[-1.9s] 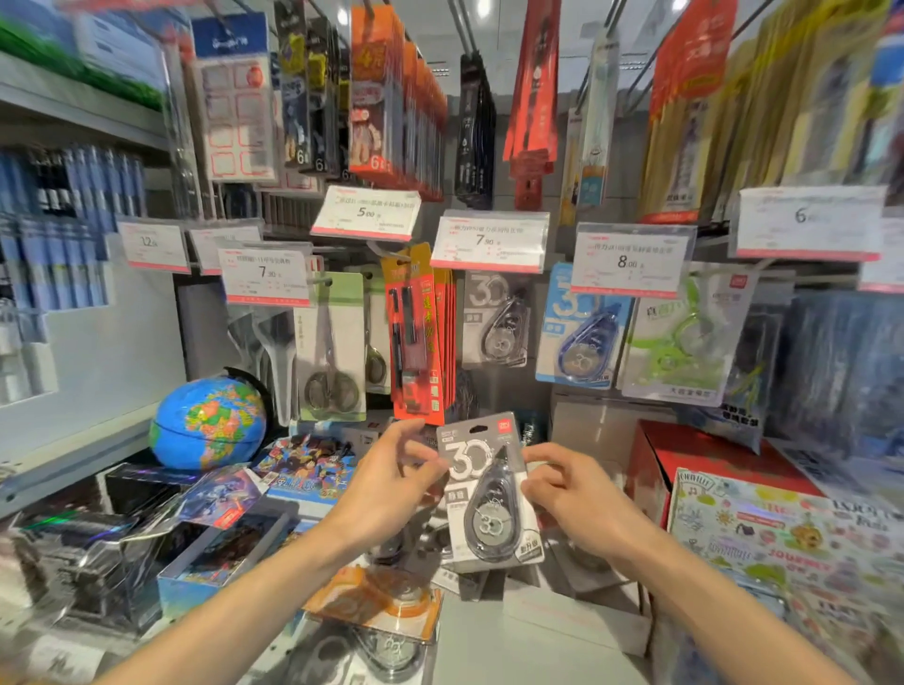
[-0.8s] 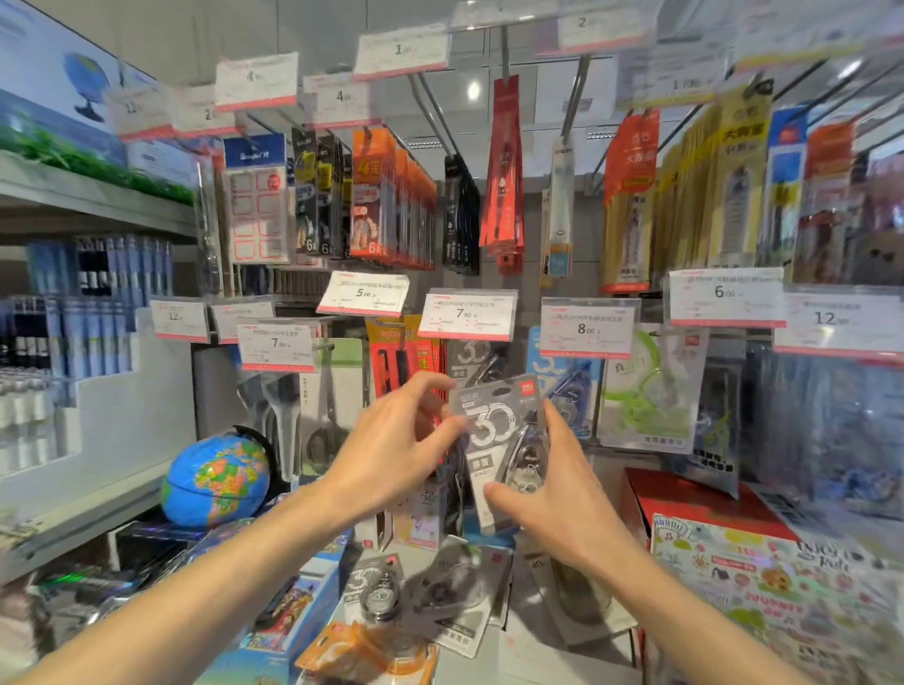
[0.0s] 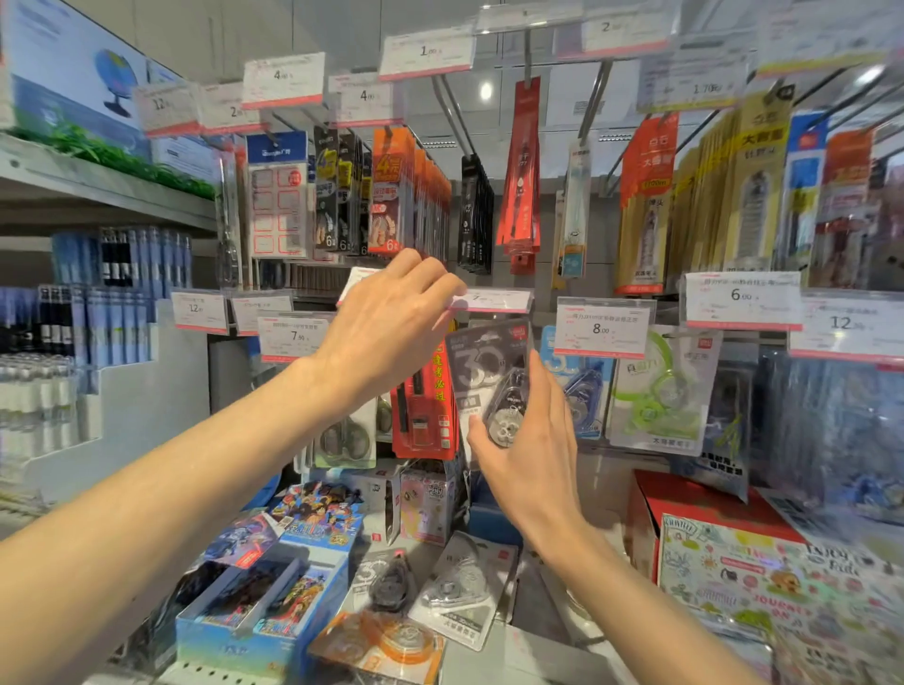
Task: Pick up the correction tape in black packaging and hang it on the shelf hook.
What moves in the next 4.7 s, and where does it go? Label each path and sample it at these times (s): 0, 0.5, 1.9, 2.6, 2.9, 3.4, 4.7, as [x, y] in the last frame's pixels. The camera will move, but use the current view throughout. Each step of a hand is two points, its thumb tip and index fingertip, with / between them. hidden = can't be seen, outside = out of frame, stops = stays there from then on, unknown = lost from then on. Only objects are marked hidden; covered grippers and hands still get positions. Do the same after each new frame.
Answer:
black-packaged correction tape: [384, 582] [384, 582] [384, 582] [374, 567] [379, 560] [394, 536] [505, 482]
left hand: [454, 304]/[450, 289] [457, 304]/[450, 291] [373, 602]/[364, 585] [364, 634]/[355, 625] [362, 626]/[361, 605] [357, 552]/[354, 547] [480, 463]/[478, 460]
right hand: [473, 414]/[536, 346] [473, 388]/[540, 331] [421, 567]/[429, 553] [364, 584]/[388, 574] [387, 576]/[395, 554] [397, 558]/[411, 509] [497, 530]/[533, 444]

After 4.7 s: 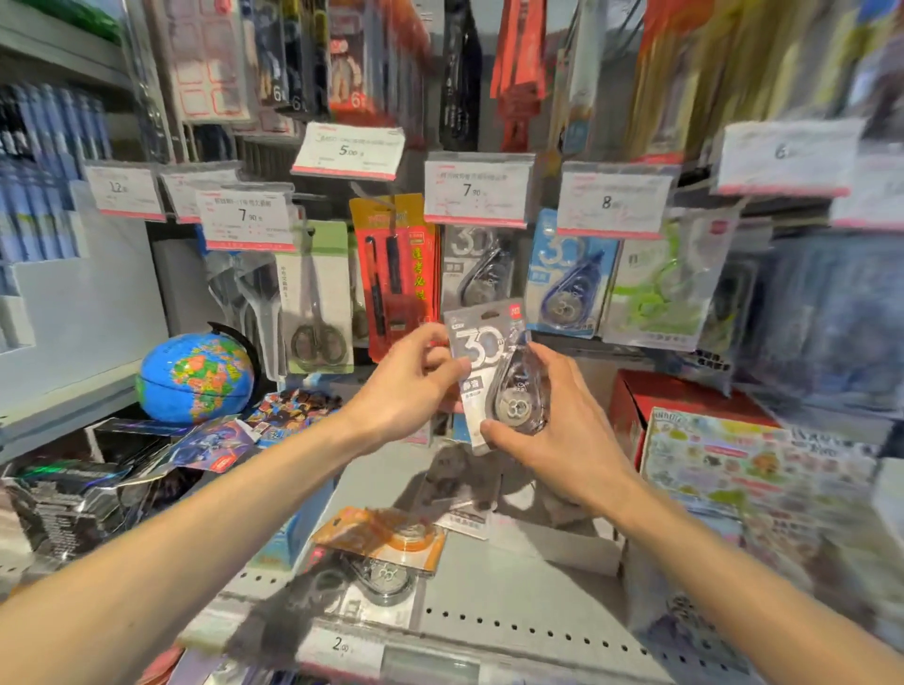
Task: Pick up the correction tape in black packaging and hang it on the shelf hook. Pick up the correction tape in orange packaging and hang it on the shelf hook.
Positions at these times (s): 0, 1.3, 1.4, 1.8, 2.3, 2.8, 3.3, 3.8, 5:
black-packaged correction tape: [497, 374] [485, 273] [486, 261] [481, 258] [480, 264] [487, 270] stops
orange-packaged correction tape: [381, 538] [381, 538] [381, 538] [381, 538] [381, 538] [381, 538] [376, 537] [378, 487] [787, 385]
7.90 price tag holder: [477, 189] [484, 167] [484, 164] [482, 168] [481, 176] [471, 180] stops
left hand: [467, 360]/[465, 358] [438, 166]/[433, 161] [440, 163]/[436, 158] [439, 167]/[433, 159] [441, 185]/[431, 175] [381, 353]/[389, 325] [317, 555]/[311, 549] [337, 476]/[345, 454] [659, 345]/[680, 333]
right hand: [485, 426]/[524, 339] [464, 320]/[532, 243] [462, 307]/[533, 232] [458, 293]/[531, 229] [463, 305]/[527, 246] [461, 404]/[478, 374] [387, 550]/[400, 511] [385, 498]/[405, 475] [755, 439]/[784, 352]

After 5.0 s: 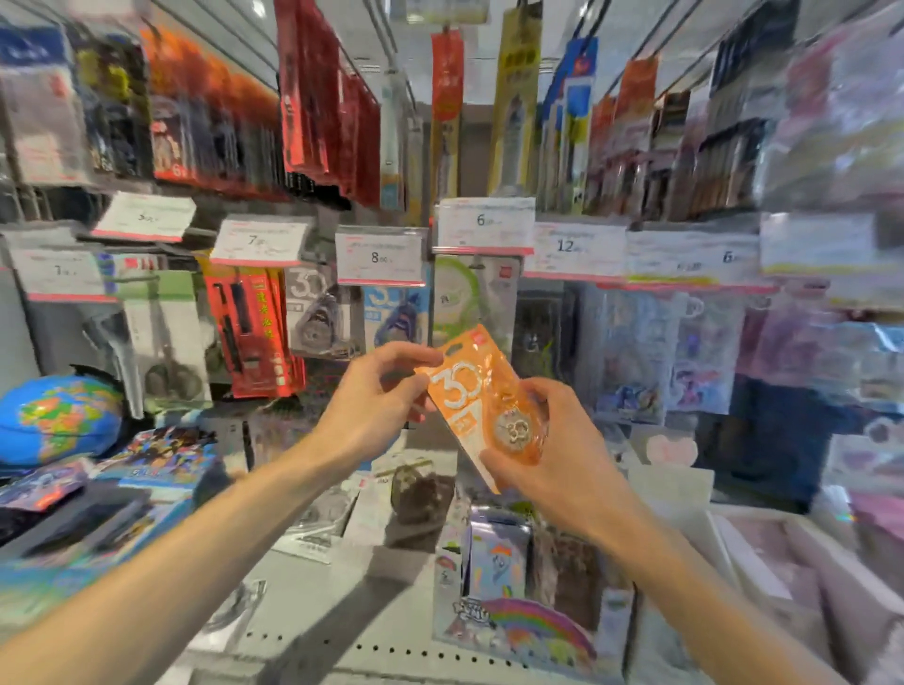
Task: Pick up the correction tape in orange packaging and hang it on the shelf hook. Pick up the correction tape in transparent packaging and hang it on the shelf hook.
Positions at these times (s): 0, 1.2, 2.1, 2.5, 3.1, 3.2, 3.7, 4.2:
orange-packaged correction tape: [487, 405] [459, 383] [387, 315] [393, 316] stops
8.00 price tag holder: [380, 257] [391, 255] [378, 235] [377, 243] [371, 249] stops
left hand: [420, 375]/[438, 364] [344, 281]/[361, 244] [339, 239]/[343, 218] [343, 252]/[344, 233] [319, 349]/[330, 319] [323, 383]/[331, 359] [373, 498]/[370, 492] [367, 494]/[368, 487]
right hand: [482, 452]/[520, 378] [457, 428]/[507, 359] [366, 344]/[429, 299] [380, 357]/[413, 359] [392, 402]/[427, 372] [398, 423]/[422, 396] [418, 455]/[419, 439] [418, 461]/[418, 447]

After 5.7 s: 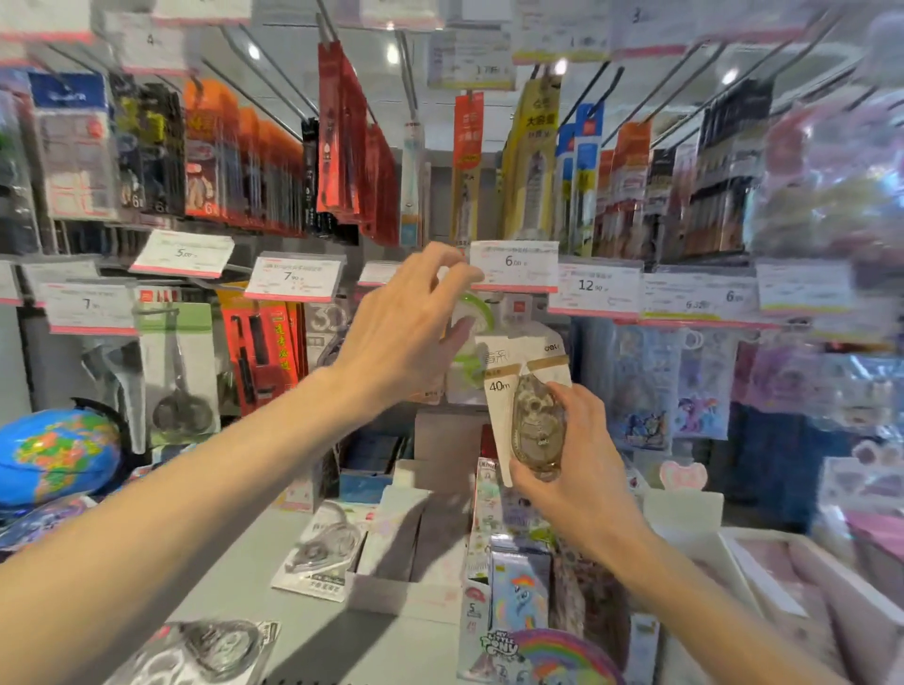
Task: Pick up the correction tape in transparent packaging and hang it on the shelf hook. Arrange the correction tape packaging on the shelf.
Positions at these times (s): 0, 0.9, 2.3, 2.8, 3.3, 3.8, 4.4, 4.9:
beige 40m correction tape pack: [530, 407] [517, 366] [487, 364] stops
black-packaged correction tape: [205, 653] [205, 653] [205, 653] [205, 653] [205, 653] [175, 658] [234, 526] [281, 474]
left hand: [467, 317]/[470, 274] [480, 261]/[481, 249] [424, 532]/[417, 492] [291, 576]/[289, 537] [153, 546]/[165, 512] [120, 564]/[133, 525] [205, 509]/[220, 482] [262, 439]/[282, 419]
right hand: [510, 463]/[548, 383] [498, 421]/[540, 339] [494, 538]/[501, 505] [473, 564]/[486, 541] [283, 534]/[298, 519] [181, 654]/[240, 593] [241, 548]/[289, 500] [280, 526]/[322, 462]

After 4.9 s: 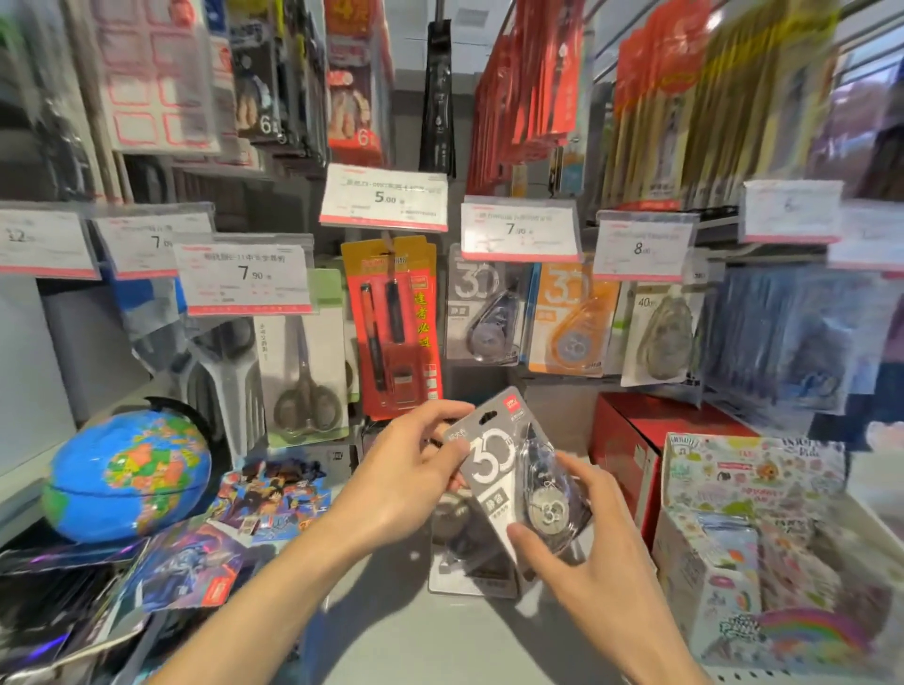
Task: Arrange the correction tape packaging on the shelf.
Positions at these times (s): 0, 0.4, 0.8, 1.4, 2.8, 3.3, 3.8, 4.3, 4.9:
black-packaged correction tape: [516, 477] [570, 412] [574, 382] [520, 319] [485, 314] stops
clear correction tape in white pack: [469, 551] [469, 551] [469, 551] [469, 551] [469, 551] [469, 551] [468, 547] [440, 604] [414, 620]
left hand: [464, 435]/[479, 408] [473, 322]/[485, 294] [474, 234]/[481, 226] [486, 214]/[484, 195] [472, 288]/[480, 260] [438, 481]/[438, 451] [433, 558]/[430, 547] [391, 598]/[397, 568] [461, 534]/[437, 517]
right hand: [513, 536]/[549, 457] [554, 460]/[608, 393] [553, 426]/[610, 358] [493, 347]/[564, 301] [475, 357]/[532, 331] [494, 495]/[501, 480] [499, 556]/[486, 528] [469, 600]/[462, 581] [471, 583]/[458, 574]

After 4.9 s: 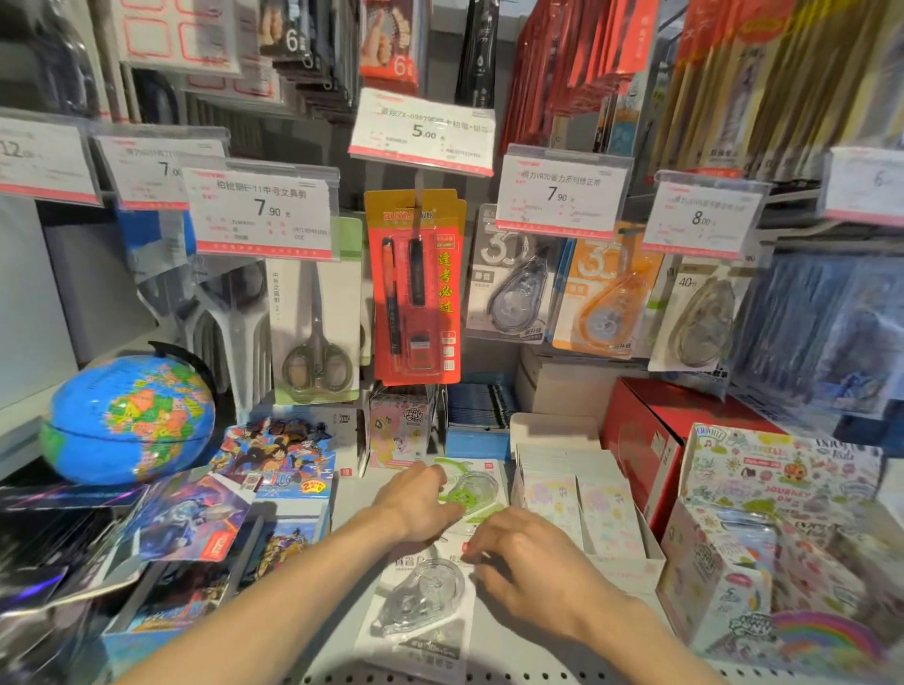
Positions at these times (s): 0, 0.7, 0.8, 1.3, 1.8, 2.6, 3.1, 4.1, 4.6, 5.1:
green correction tape pack: [468, 494] [459, 478] [459, 472] [466, 456] [484, 475] [742, 408] [852, 361] [863, 308] [817, 312] [746, 302]
6.00 price tag holder: [869, 185] [869, 185] [869, 185] [869, 185] [869, 185] [869, 185] [869, 185] outside outside outside
left hand: [465, 507]/[441, 488] [452, 490]/[430, 492] [452, 483]/[435, 468] [461, 474]/[445, 439] [455, 460]/[444, 434] [671, 389]/[664, 387] [801, 287]/[787, 250] [861, 182]/[840, 164] [861, 192]/[844, 165] [814, 218]/[813, 168]
right hand: [476, 558]/[462, 547] [508, 510]/[498, 511] [508, 495]/[502, 492] [506, 476]/[503, 461] [539, 489]/[527, 469] [711, 443]/[742, 369] [797, 393]/[880, 331] [800, 339]/[901, 278] [757, 333]/[850, 285] [702, 315]/[765, 307]

